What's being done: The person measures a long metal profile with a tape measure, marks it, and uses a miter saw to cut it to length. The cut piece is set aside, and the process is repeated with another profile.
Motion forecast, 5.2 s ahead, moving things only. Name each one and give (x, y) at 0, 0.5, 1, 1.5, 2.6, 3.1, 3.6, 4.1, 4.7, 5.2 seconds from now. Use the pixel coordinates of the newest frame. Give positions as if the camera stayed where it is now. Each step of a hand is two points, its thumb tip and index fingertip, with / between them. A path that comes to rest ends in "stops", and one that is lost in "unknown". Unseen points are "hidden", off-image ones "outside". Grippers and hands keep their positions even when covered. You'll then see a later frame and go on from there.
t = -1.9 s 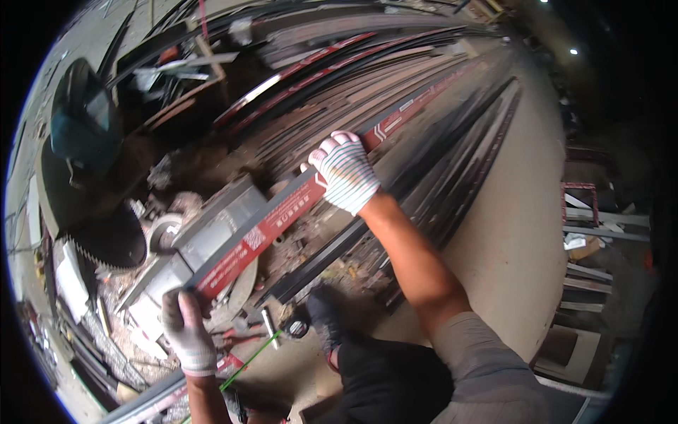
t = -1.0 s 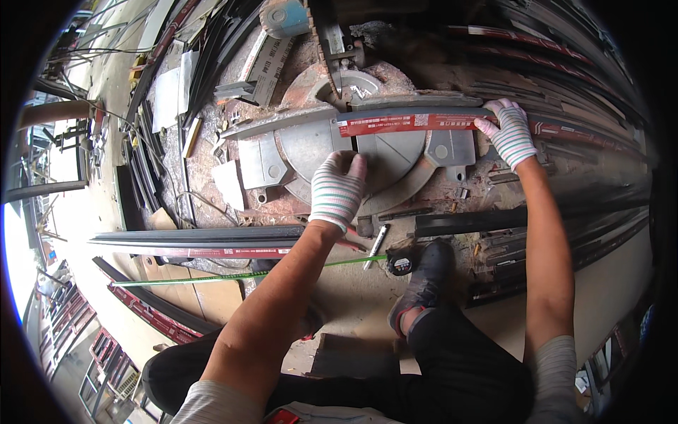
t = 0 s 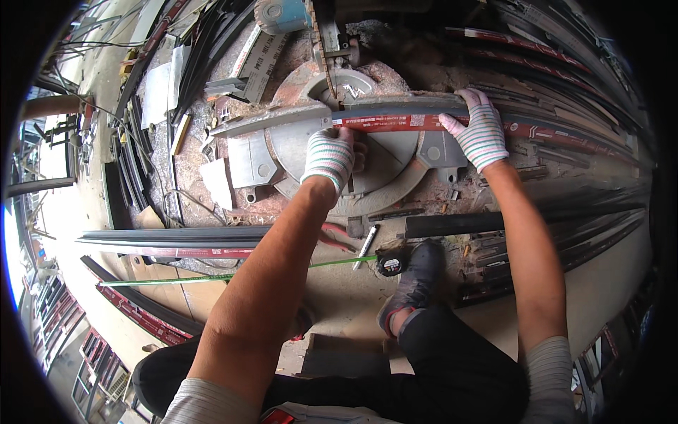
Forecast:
long grey metal profile with red label film: (493, 123) (501, 123) (507, 124) (511, 125) (505, 123) (509, 124) (514, 126) (525, 130) stops
miter saw head with teal handle: (323, 37) (323, 37) (323, 37) outside outside outside (382, 44) (345, 29) (352, 55) (351, 70)
left hand: (346, 126)/(357, 133) (369, 163)/(372, 169) (206, 152)/(230, 134) unknown

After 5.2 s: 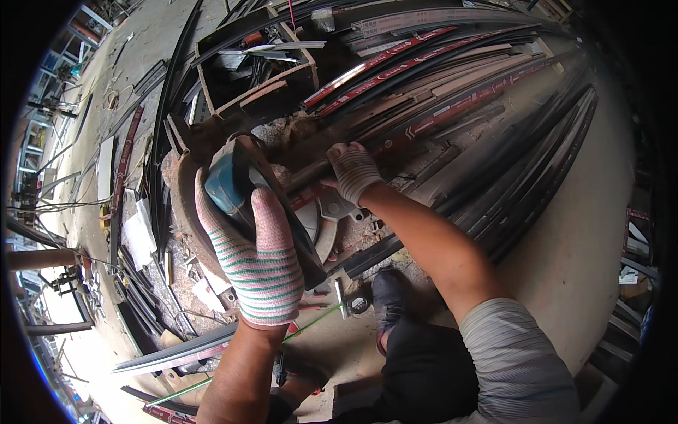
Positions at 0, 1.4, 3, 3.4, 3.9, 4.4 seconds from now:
miter saw head with teal handle: (228, 201) (238, 214) (245, 220) (250, 227) stops
left hand: (262, 194)/(208, 172) (278, 213)/(220, 189) (298, 237)/(229, 210) (305, 246)/(235, 218) (310, 250)/(238, 223) (310, 250)/(244, 226)

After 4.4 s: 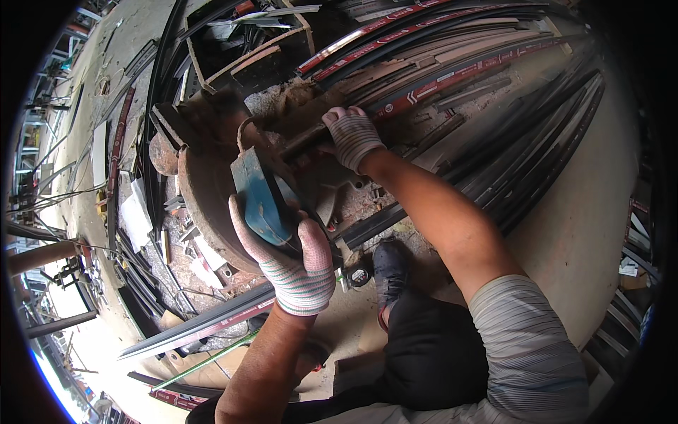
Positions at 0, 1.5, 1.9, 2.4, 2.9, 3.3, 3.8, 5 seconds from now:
long grey metal profile with red label film: (403, 101) (399, 105) (385, 108) (371, 117) (366, 131) (356, 143) stops
miter saw head with teal handle: (249, 204) (212, 145) (179, 121) (184, 116) (187, 116) (185, 119) (209, 150) (209, 150)
small metal offcut: hidden hidden (245, 188) (245, 188) (245, 188) (245, 188) (242, 200) (236, 236)
left hand: (304, 221)/(231, 197) (188, 67)/(194, 70) (157, 13)/(164, 27) outside/(162, 13) (160, 5)/(161, 14) (69, 143)/(64, 120) (188, 324)/(186, 316) (226, 322)/(226, 317)
right hand: (323, 145)/(327, 119) (324, 145)/(331, 119) (324, 142)/(329, 113) (331, 149)/(331, 104) (332, 169)/(333, 152) (281, 205)/(271, 185) (265, 219)/(262, 197) (272, 229)/(266, 223)

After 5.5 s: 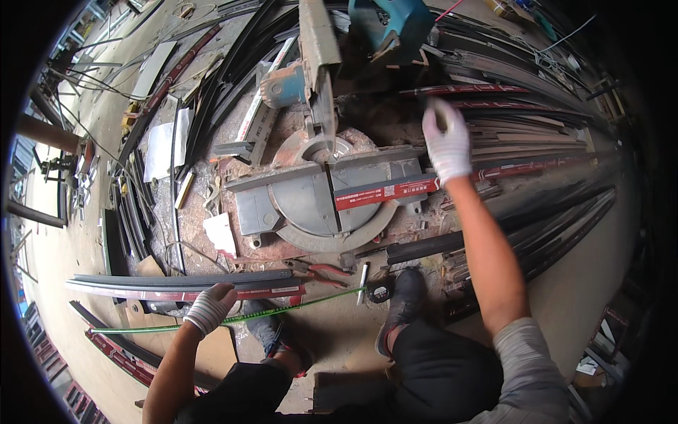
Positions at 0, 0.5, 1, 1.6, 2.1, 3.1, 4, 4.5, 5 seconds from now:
long grey metal profile with red label film: (477, 175) (477, 175) (477, 175) (477, 175) (477, 175) (477, 175) (451, 191) (449, 220) (450, 229)
long black metal profile: (503, 226) (503, 226) (473, 240) (452, 233) (453, 231) (421, 235) stops
left hand: (234, 294)/(233, 289) (243, 289)/(243, 284) (243, 290)/(242, 285) (278, 285)/(274, 277) (274, 291)/(271, 283) (270, 294)/(267, 288) (269, 296)/(266, 291) (269, 297)/(266, 292) (276, 290)/(272, 283)
right hand: (430, 111)/(432, 101) (439, 206)/(440, 200) (422, 260)/(420, 232) (386, 256)/(381, 230) (378, 256)/(376, 231) (396, 233)/(402, 205) (424, 202)/(424, 179) (436, 228)/(438, 208) (437, 241)/(436, 224)

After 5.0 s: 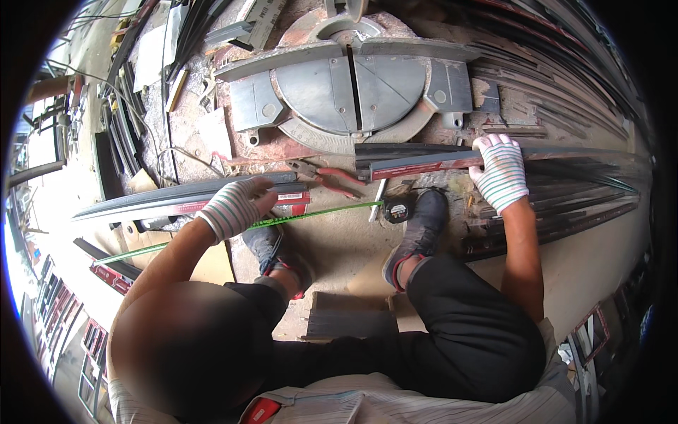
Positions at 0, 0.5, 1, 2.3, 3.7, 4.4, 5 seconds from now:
long grey metal profile with red label film: (498, 157) (505, 169) (530, 163) (567, 149) (528, 164) (519, 171) (509, 168)
long black metal profile: (450, 152) (450, 152) (450, 152) (548, 169) (484, 188) stops
left hand: (274, 199)/(271, 189) (347, 156)/(334, 166) (343, 151)/(341, 159) (393, 163)/(403, 125) (424, 172)/(399, 192) (423, 169)/(402, 202) (405, 155)/(391, 196)
right hand: (474, 165)/(477, 146) (477, 182)/(482, 157) (471, 178)/(477, 154) (506, 175)/(502, 181) (524, 170)/(509, 177) (520, 165)/(511, 181) (523, 166)/(513, 183)

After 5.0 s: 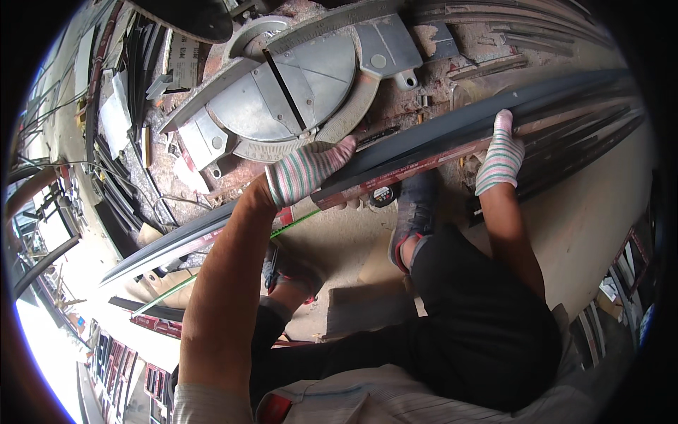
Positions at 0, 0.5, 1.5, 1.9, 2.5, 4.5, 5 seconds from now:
long grey metal profile with red label film: (477, 116) (469, 112) (506, 99) (505, 100) (518, 99) (526, 97) (526, 97)
long black metal profile: (471, 141) (468, 147) (506, 132) (508, 135) (517, 135) (560, 97) (567, 76)
left hand: (352, 140)/(357, 185) (330, 130)/(346, 155) (334, 182)/(311, 156) (329, 186)/(320, 183) (347, 194)/(339, 177) (372, 222)/(366, 205) (381, 188)/(372, 163)
right hand: (505, 106)/(503, 127) (496, 114)/(500, 129) (488, 141)/(489, 123) (495, 141)/(492, 119) (498, 127)/(490, 122) (530, 97)/(524, 98) (530, 69)/(522, 68)

